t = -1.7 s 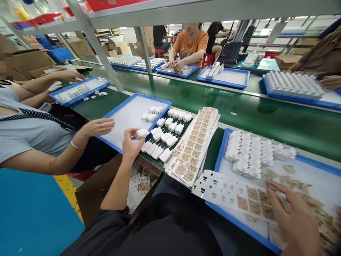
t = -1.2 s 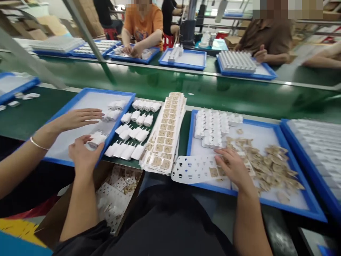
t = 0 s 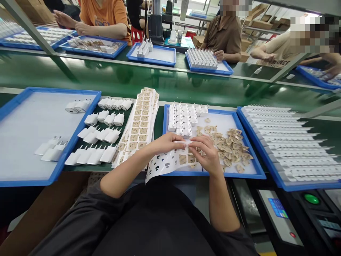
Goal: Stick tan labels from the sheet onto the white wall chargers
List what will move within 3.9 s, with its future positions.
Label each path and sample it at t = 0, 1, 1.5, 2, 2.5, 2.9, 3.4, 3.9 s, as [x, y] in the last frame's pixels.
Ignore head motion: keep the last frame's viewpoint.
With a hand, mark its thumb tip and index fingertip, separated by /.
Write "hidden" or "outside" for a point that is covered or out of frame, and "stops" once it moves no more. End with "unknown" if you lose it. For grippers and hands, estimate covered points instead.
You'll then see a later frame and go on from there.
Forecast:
white backing sheet with tan labels: [175, 161] [174, 158] [194, 146] stops
white wall charger: [180, 130] [181, 133] [169, 152] [165, 151] [163, 155] stops
tan label: hidden [199, 144] [173, 166] [172, 175] [168, 157] [167, 156] [165, 156] [163, 156]
left hand: [188, 146]/[185, 149] [179, 140]/[179, 133] [168, 158]/[170, 145] [166, 157]/[166, 144] [164, 163]/[166, 148] [166, 165]/[167, 149] [166, 165]/[167, 149] [165, 164]/[164, 151]
right hand: [192, 147]/[189, 146] [199, 144]/[198, 143] [178, 164]/[178, 164] [175, 167]/[176, 166] [175, 152]/[175, 152] [173, 151]/[173, 150] [171, 152]/[172, 151] [171, 151]/[172, 147]

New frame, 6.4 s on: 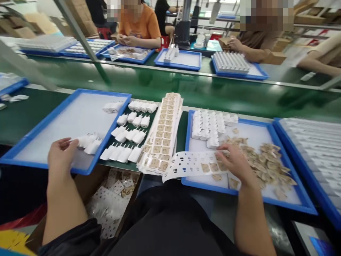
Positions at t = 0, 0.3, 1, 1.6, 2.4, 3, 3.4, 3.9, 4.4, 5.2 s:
white backing sheet with tan labels: [197, 164] [196, 165] [201, 168] [204, 168] [202, 167] [222, 166] stops
white wall charger: [213, 142] [213, 142] [213, 142] [213, 142] [213, 142] [214, 141] [215, 139] [195, 160] [195, 165] [197, 168]
tan label: hidden hidden hidden [214, 168] [213, 165] [211, 165] [209, 168] [207, 185] [201, 176] [197, 169]
left hand: [74, 141]/[74, 138] [128, 138]/[128, 131] [206, 163]/[206, 152] [208, 166]/[208, 154] [203, 164]/[205, 155] [212, 143]/[224, 146] [210, 144]/[213, 137] [194, 169]/[189, 155] [192, 173]/[193, 158] [194, 174]/[197, 163]
right hand: [219, 152]/[219, 150] [216, 157]/[214, 153] [212, 163]/[208, 160] [216, 165]/[215, 166] [214, 170]/[214, 166] [217, 170]/[214, 167] [214, 166]/[211, 164] [212, 179]/[211, 178] [206, 174]/[206, 172] [202, 168]/[202, 167]

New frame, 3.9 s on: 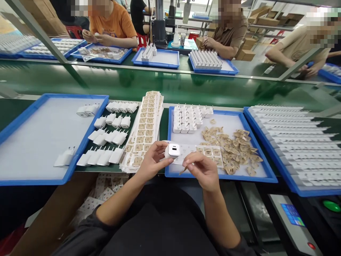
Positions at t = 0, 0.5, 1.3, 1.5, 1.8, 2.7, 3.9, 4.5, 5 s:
white backing sheet with tan labels: [196, 153] [196, 153] [196, 153] [196, 153] [196, 153] [196, 153] [187, 152] [181, 155] [184, 148]
white wall charger: [173, 150] [171, 155] [171, 156] [171, 157] [170, 157] [169, 158] [24, 152] [56, 156] [56, 156]
tan label: [183, 171] [177, 164] [174, 159] [173, 159] [171, 159] [170, 161] hidden hidden hidden
left hand: [173, 159]/[168, 147] [171, 163]/[170, 149] [173, 163]/[173, 152] [172, 163]/[172, 153] [171, 162]/[170, 154] [171, 166]/[167, 158] [57, 149]/[38, 153] [77, 146]/[69, 138] [189, 151]/[192, 138]
right hand: [187, 165]/[186, 164] [182, 161]/[181, 160] [179, 156]/[179, 155] [178, 155]/[179, 155] [176, 155]/[180, 148] [176, 157]/[174, 153] [199, 143]/[198, 138] [196, 146]/[195, 148] [198, 141]/[196, 139]

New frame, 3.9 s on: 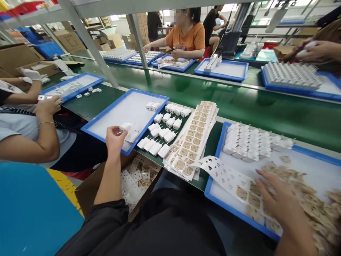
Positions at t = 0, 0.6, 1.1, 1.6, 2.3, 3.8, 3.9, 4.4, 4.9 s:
white backing sheet with tan labels: [234, 183] [227, 183] [240, 179] [241, 178] [239, 182] [256, 181] stops
white wall charger: [125, 129] [144, 140] stops
white wall charger: hidden hidden hidden hidden [233, 141] [222, 183] [221, 181] [225, 188] [226, 190]
tan label: hidden hidden hidden hidden [245, 183] [237, 224] [232, 220] [230, 193] [229, 193]
left hand: [129, 130]/[119, 129] [142, 133]/[138, 125] [243, 184]/[248, 169] [247, 185]/[250, 171] [229, 152]/[233, 144] [224, 196]/[223, 170] [223, 196]/[221, 174] [221, 197]/[233, 180] [221, 199]/[235, 182]
right hand: [256, 180]/[254, 171] [250, 182]/[247, 182] [262, 179]/[259, 175] [250, 184]/[248, 184] [256, 189]/[253, 187] [243, 214]/[241, 213] [239, 211]/[238, 210] [240, 190]/[241, 190] [239, 191]/[240, 191]

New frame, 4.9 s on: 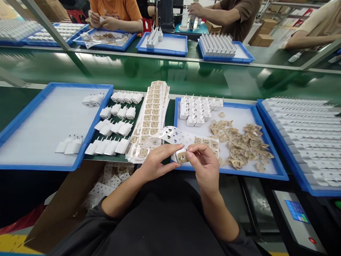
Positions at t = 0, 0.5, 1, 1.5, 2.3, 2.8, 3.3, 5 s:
white wall charger: [181, 156] [180, 156] [179, 153] [181, 154] [176, 159] [177, 160] [177, 160] [77, 100]
tan label: [182, 157] [180, 158] [179, 156] [179, 159] [177, 162] [178, 163] [178, 162] hidden
left hand: [180, 165]/[185, 147] [180, 164]/[186, 147] [180, 162]/[181, 148] [180, 160]/[183, 153] [180, 165]/[182, 154] [179, 165]/[183, 155] [180, 165]/[182, 154] [83, 98]/[76, 97]
right hand: [189, 152]/[190, 152] [184, 152]/[187, 152] [187, 155]/[187, 149] [184, 153]/[184, 153] [182, 157]/[181, 153] [182, 155]/[182, 155] [183, 154]/[183, 154] [221, 133]/[218, 128]

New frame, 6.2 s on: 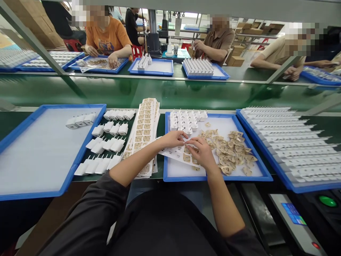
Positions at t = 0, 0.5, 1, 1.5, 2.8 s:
white wall charger: hidden hidden [182, 129] [172, 149] [167, 162]
tan label: [188, 144] [195, 140] [193, 141] [180, 164] [170, 162]
left hand: [184, 144]/[188, 140] [179, 143]/[182, 140] [180, 133]/[184, 132] [172, 153]/[171, 142] [167, 165]/[168, 156]
right hand: [189, 145]/[186, 145] [201, 141]/[200, 140] [199, 141]/[198, 141] [185, 160]/[186, 158] [176, 158]/[177, 158]

